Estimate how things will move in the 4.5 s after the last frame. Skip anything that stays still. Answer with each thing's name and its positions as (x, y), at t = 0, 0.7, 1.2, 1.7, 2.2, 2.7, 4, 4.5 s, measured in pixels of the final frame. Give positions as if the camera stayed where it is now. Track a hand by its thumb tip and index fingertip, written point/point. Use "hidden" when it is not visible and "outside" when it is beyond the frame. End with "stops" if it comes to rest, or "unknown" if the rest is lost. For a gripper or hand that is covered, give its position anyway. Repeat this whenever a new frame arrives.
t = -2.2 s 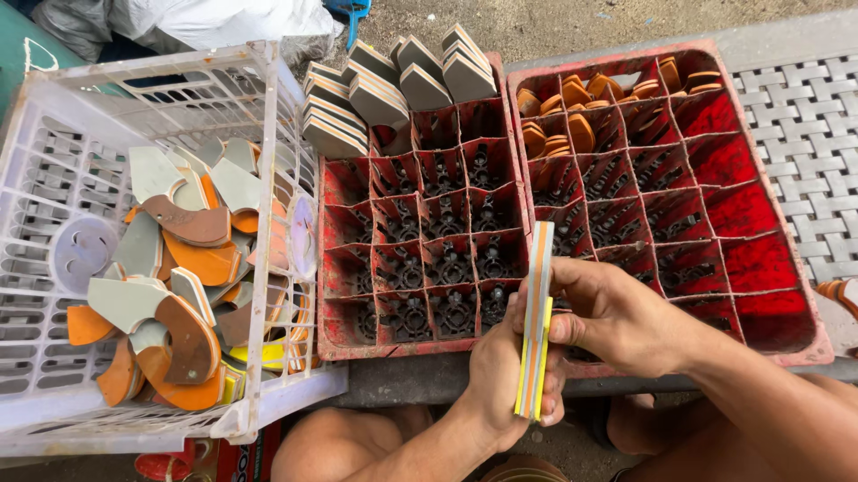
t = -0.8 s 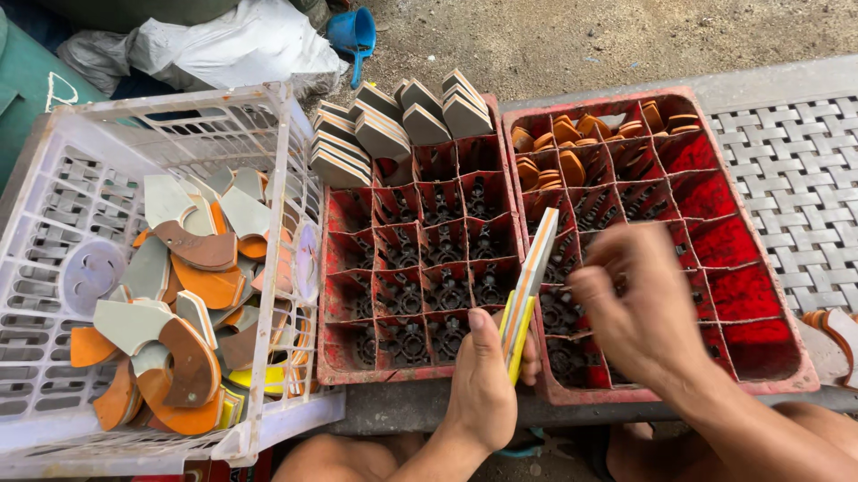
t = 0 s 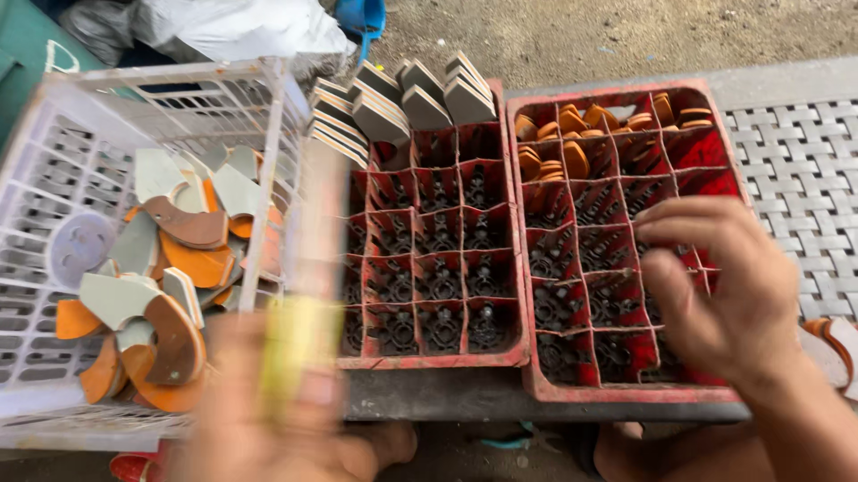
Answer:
grey knife-shaped piece with yellow handle: (308, 288) (253, 215) stops
grey layered knife-shaped blank: hidden hidden hidden (338, 157) (336, 81) (496, 260) (490, 267) (511, 282)
left hand: (332, 369)/(313, 328) (480, 362)/(437, 305) (490, 372)/(460, 350) (492, 391)/(461, 358) (433, 331)/(425, 332) (480, 301)/(512, 289) (490, 289)/(503, 290) (508, 302)/(519, 302)
right hand: (642, 249)/(646, 224) (647, 241)/(653, 230) (424, 191)/(422, 181) (348, 163)/(362, 148) (345, 48)/(353, 49) (512, 232)/(499, 222) (571, 159)/(582, 149) (584, 168)/(589, 163)

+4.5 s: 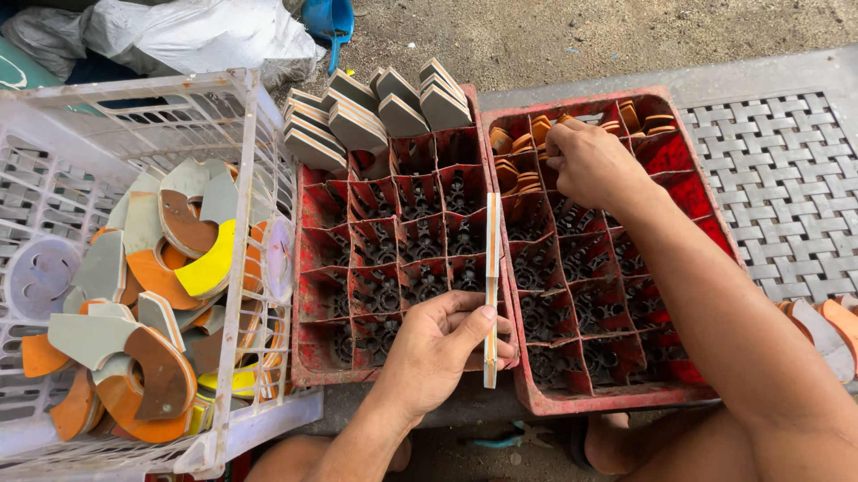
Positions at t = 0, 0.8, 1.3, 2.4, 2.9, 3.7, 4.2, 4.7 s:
grey layered knife-shaped blank: (492, 285) (482, 281) (451, 274) (600, 314) (568, 289) (559, 284) stops
orange curved handle piece: hidden (584, 143) (559, 281) (527, 362) (519, 326) (518, 320) (520, 312) (519, 311)
left hand: (490, 306)/(501, 304) (484, 303)/(499, 302) (461, 301)/(487, 295) (523, 352)/(523, 353) (532, 338)/(515, 316) (531, 338)/(519, 318) (528, 338)/(522, 312) (530, 336)/(527, 319)
right hand: (558, 163)/(562, 158) (597, 120)/(593, 111) (556, 251)/(547, 243) (586, 353)/(552, 333) (543, 321)/(534, 281) (538, 314)/(528, 290) (538, 305)/(532, 289) (532, 306)/(527, 281)

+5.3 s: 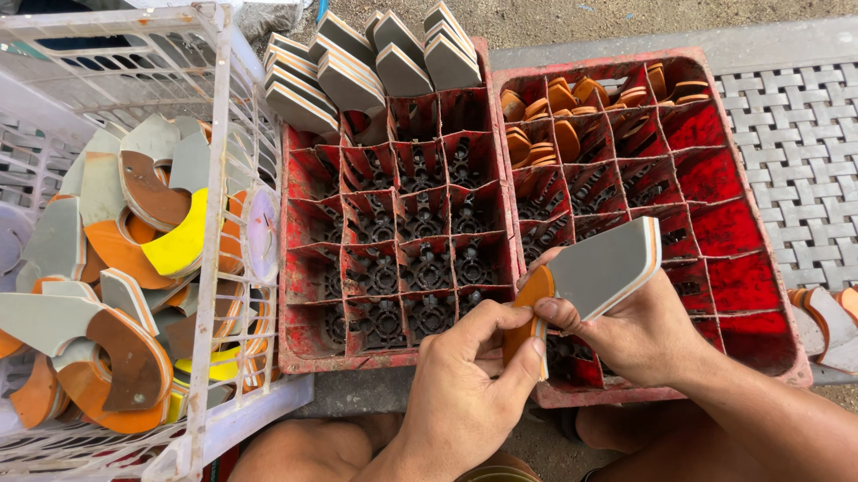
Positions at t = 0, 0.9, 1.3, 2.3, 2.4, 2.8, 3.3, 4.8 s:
grey layered knife-shaped blank: (583, 284) (582, 270) (547, 247) (617, 290) (621, 294) (586, 260) (559, 257) (528, 292)
orange curved handle piece: (527, 311) (531, 303) (517, 287) (570, 345) (573, 352) (551, 319) (565, 314) (511, 333)
left hand: (539, 346)/(535, 324) (554, 347)/(535, 300) (519, 324)/(512, 271) (558, 348)/(563, 335) (556, 354)/(563, 342) (544, 326)/(548, 321) (582, 371)/(563, 300) (527, 334)/(530, 287)
right hand: (542, 311)/(538, 285) (550, 293)/(546, 266) (557, 278)/(546, 256) (607, 339)/(544, 297) (614, 344)/(553, 305) (568, 289)/(532, 261) (577, 278)/(529, 280) (549, 298)/(533, 274)

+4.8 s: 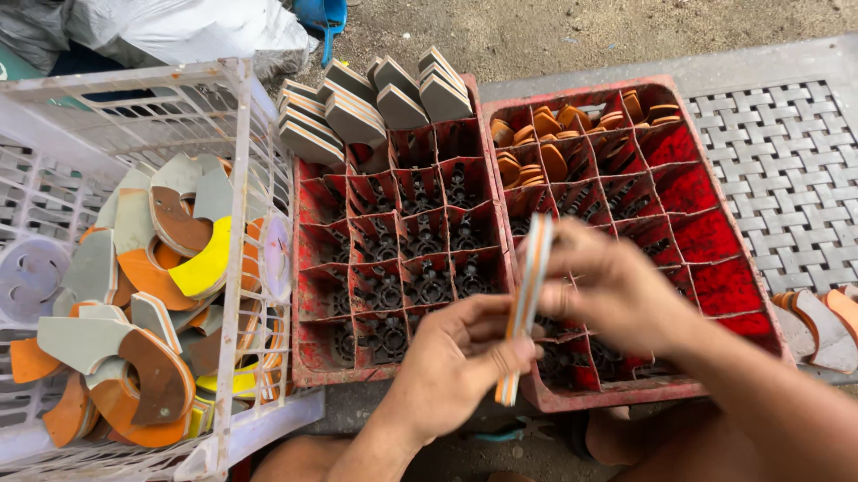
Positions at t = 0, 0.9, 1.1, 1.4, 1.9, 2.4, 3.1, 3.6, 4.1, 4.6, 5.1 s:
grey layered knife-shaped blank: (526, 303) (446, 261) (459, 263) (480, 281) (495, 290) (498, 291) (517, 281) (507, 288) (489, 268) (492, 272) (518, 288)
orange curved handle piece: (511, 341) (454, 323) (465, 335) (485, 352) (498, 355) (500, 358) (501, 320) (497, 326) (488, 320) (487, 325) (502, 326)
orange curved handle piece: hidden (618, 117) (633, 201) (554, 295) (521, 332) (518, 335) (523, 339) (519, 342) (506, 318) (506, 322) (526, 345)
left hand: (524, 341)/(527, 299) (450, 286)/(468, 271) (464, 292)/(483, 281) (485, 307)/(502, 292) (499, 315)/(511, 294) (501, 316)/(511, 293) (515, 338)/(508, 281) (515, 338)/(513, 286) (504, 324)/(507, 271) (508, 333)/(502, 273) (520, 346)/(476, 263)
right hand: (545, 308)/(530, 286) (631, 83)/(640, 73) (641, 158)/(628, 154) (539, 302)/(527, 265) (523, 313)/(507, 282) (521, 312)/(506, 283) (519, 305)/(507, 284) (514, 315)/(507, 293) (527, 395)/(501, 246) (518, 392)/(504, 255) (524, 316)/(508, 291)

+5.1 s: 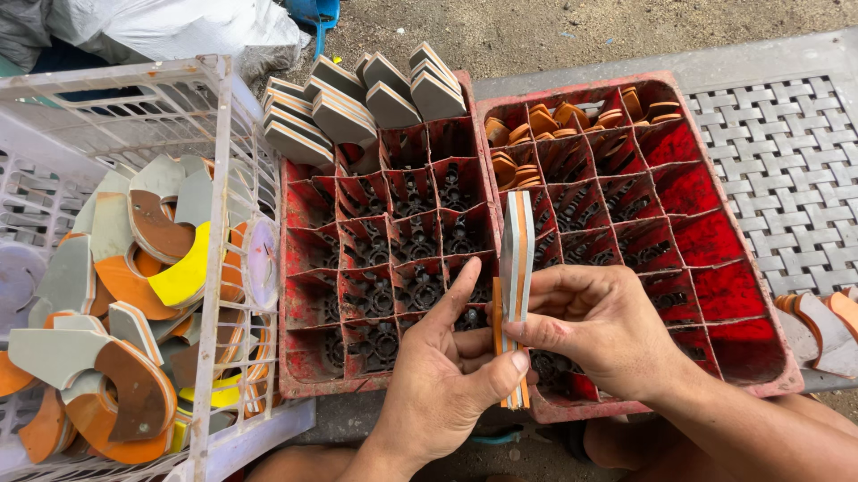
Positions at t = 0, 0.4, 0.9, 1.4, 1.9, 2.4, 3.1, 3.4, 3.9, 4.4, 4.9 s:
grey layered knife-shaped blank: (516, 295) (511, 294) (511, 278) (517, 263) (520, 279) (518, 288) (564, 292) (519, 323) (527, 355) (493, 317) (32, 270)
orange curved handle piece: (499, 335) (498, 334) (486, 329) (488, 330) (491, 332) (494, 333) (534, 338) (512, 386) (521, 390) (452, 387) hidden
orange curved handle piece: (524, 355) (519, 351) (517, 326) (509, 324) (512, 342) (523, 327) (550, 355) (543, 387) (539, 398) (470, 394) outside
left hand: (518, 358)/(472, 268) (513, 358)/(472, 262) (516, 352)/(511, 324) (541, 362)/(504, 290) (543, 384)/(512, 326) (531, 355)/(500, 341) (462, 293)/(528, 339) (517, 313)/(569, 353) (508, 327)/(549, 361) (432, 328)/(482, 353) (73, 306)/(23, 297)
right hand: (522, 325)/(505, 297) (522, 328)/(506, 297) (536, 309)/(521, 291) (520, 306)/(537, 292) (537, 334)/(562, 321) (538, 310)/(516, 282) (572, 292)/(524, 289) (559, 273)/(525, 319) (577, 303)/(508, 321) (579, 235)/(541, 234) (607, 242)/(609, 233)

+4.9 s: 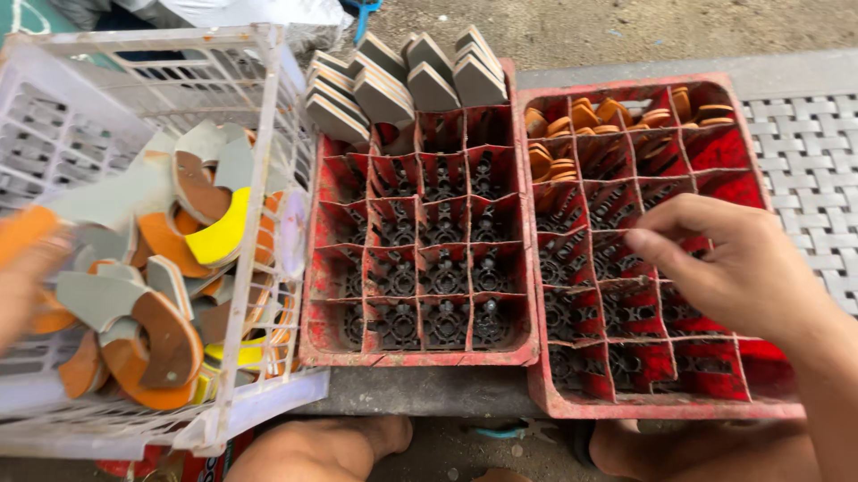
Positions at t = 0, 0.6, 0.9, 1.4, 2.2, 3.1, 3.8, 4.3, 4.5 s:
grey layered knife-shaped blank: (80, 214) (73, 247) (63, 322) (71, 340) stops
orange curved handle piece: (20, 234) (108, 287) (86, 379) stops
grey layered knife-shaped blank: hidden hidden hidden hidden (325, 77) (545, 283) (470, 260) (473, 246) (518, 240)
brown and orange curved handle piece: hidden hidden hidden hidden hidden hidden hidden (588, 130) (681, 229)
left hand: (114, 253)/(70, 240) (126, 264)/(83, 240) (109, 339)/(52, 345) (359, 137)/(356, 164) (351, 55)/(308, 58) (520, 347)/(538, 313) (461, 314)/(477, 291) (473, 298)/(490, 276) (514, 290)/(544, 275)
right hand: (641, 242)/(644, 234) (688, 256)/(696, 246) (683, 265)/(694, 259) (655, 258)/(668, 255) (657, 284)/(660, 274) (573, 286)/(537, 236) (569, 154)/(550, 150) (644, 86)/(626, 85) (702, 158)/(672, 152)

